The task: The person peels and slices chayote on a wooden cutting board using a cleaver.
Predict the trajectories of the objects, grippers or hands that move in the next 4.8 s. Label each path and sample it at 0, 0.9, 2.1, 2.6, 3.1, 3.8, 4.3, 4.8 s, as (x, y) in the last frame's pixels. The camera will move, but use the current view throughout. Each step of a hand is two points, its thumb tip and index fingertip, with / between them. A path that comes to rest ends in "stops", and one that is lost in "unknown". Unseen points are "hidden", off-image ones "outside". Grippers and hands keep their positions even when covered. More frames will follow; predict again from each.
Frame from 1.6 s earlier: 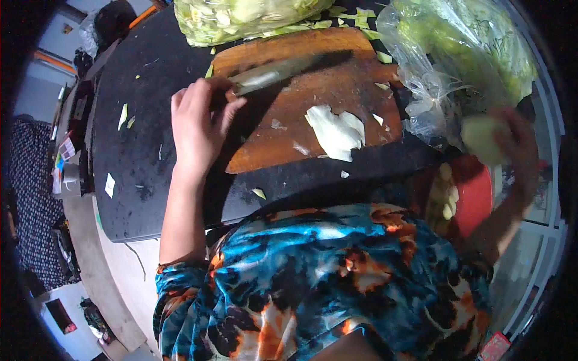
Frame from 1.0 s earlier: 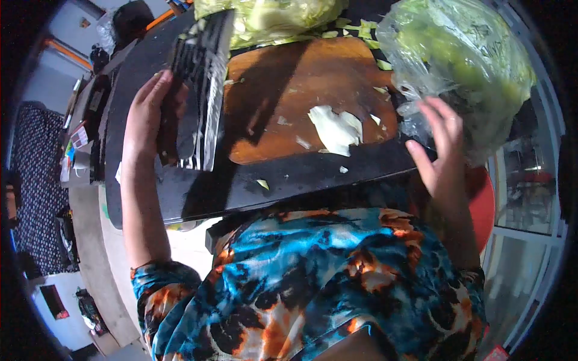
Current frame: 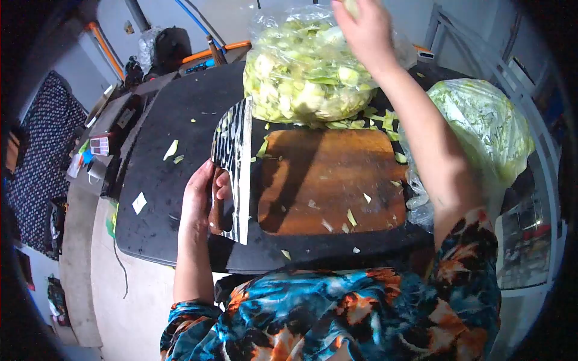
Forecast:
striped cleaver with wooden handle: (232, 167) (241, 173) (238, 184) (246, 175) (426, 168) (432, 160) (381, 173) (311, 226)
whole green chayote: hidden hidden (463, 210) (357, 180) (346, 177) (334, 173) (303, 178) (316, 170)
left hand: (207, 162)/(221, 167) (215, 165)/(223, 174) (219, 175)/(226, 186) (215, 163)/(232, 179) (395, 156)/(400, 156) (338, 184)/(314, 152) (303, 192)/(305, 165) (316, 183)/(306, 160)
right hand: (326, 14)/(330, 2) (421, 207)/(420, 199) (471, 224)/(503, 180) (355, 206)/(350, 177) (427, 189)/(364, 204) (449, 194)/(436, 188) (408, 227)/(408, 211) (335, 261)/(356, 237)

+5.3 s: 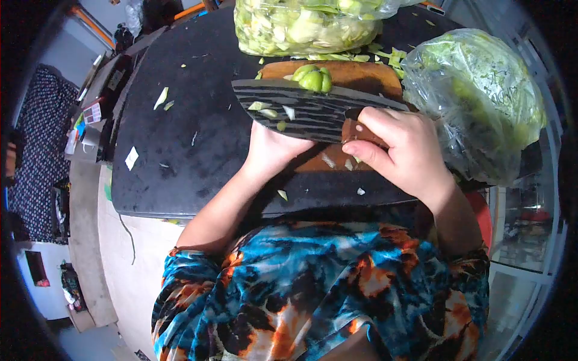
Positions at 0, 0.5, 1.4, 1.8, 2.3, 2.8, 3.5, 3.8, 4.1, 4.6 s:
striped cleaver with wooden handle: (318, 112) (387, 74) (365, 42) (330, 59) (304, 161) (300, 151) (365, 76) (369, 49) (313, 119) (356, 60)
whole green chayote: (311, 83) (281, 94) (327, 87) (317, 110) (313, 95) (311, 90) (328, 111) (292, 86) (302, 75) (290, 90)
left hand: (323, 136)/(306, 99) (292, 112)/(270, 78) (302, 100)/(325, 80) (319, 122)/(317, 86) (320, 114)/(306, 78) (310, 107)/(300, 77) (339, 148)/(310, 83) (289, 96)/(281, 70) (291, 98)/(298, 87) (279, 90)/(289, 76)
right hand: (349, 149)/(370, 133) (405, 96)/(409, 107) (346, 94)/(370, 64) (372, 125)/(381, 93) (351, 209)/(369, 174) (343, 199)/(366, 166) (386, 94)/(402, 104) (392, 91)/(401, 96) (343, 167)/(365, 149) (366, 98)/(383, 99)

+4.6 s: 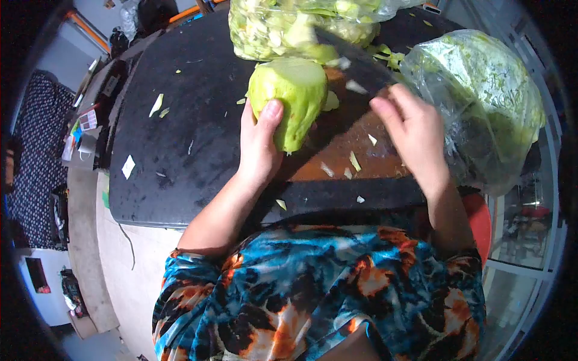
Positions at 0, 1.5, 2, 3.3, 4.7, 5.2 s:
striped cleaver with wooden handle: (357, 68) (326, 126) (379, 62) (318, 84) (359, 53) (357, 58)
whole green chayote: (288, 101) (296, 81) (295, 109) (278, 101) (282, 102) (286, 108)
left hand: (277, 103)/(287, 85) (280, 109)/(302, 102) (284, 126)/(301, 89) (235, 89)/(286, 80) (243, 95)/(290, 85) (239, 92)/(309, 89)
right hand: (368, 109)/(385, 109) (347, 174)/(366, 158) (395, 94)/(403, 103) (336, 113)/(360, 110) (377, 104)/(391, 102) (376, 108)/(389, 110)

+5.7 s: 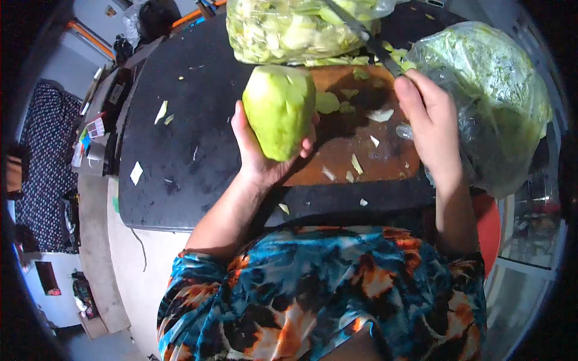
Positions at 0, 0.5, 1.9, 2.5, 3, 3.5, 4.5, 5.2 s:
striped cleaver with wooden handle: (375, 45) (293, 145) (383, 48) (336, 49) (290, 60) (280, 183) (323, 68) (290, 179)
whole green chayote: (279, 110) (268, 79) (255, 117) (290, 84) (282, 103) (288, 106) (287, 119) (290, 107)
left hand: (226, 102)/(303, 97) (229, 103)/(300, 101) (233, 104)/(290, 97) (277, 106)/(265, 74) (240, 96)/(288, 86) (246, 99)/(297, 88) (238, 107)/(294, 98) (242, 100)/(302, 90)
right hand: (390, 81)/(400, 96) (343, 205)/(371, 172) (379, 57)/(385, 71) (325, 86)/(329, 76) (310, 128)/(324, 101) (305, 235)/(320, 189) (337, 116)/(361, 113) (313, 229)/(340, 189)

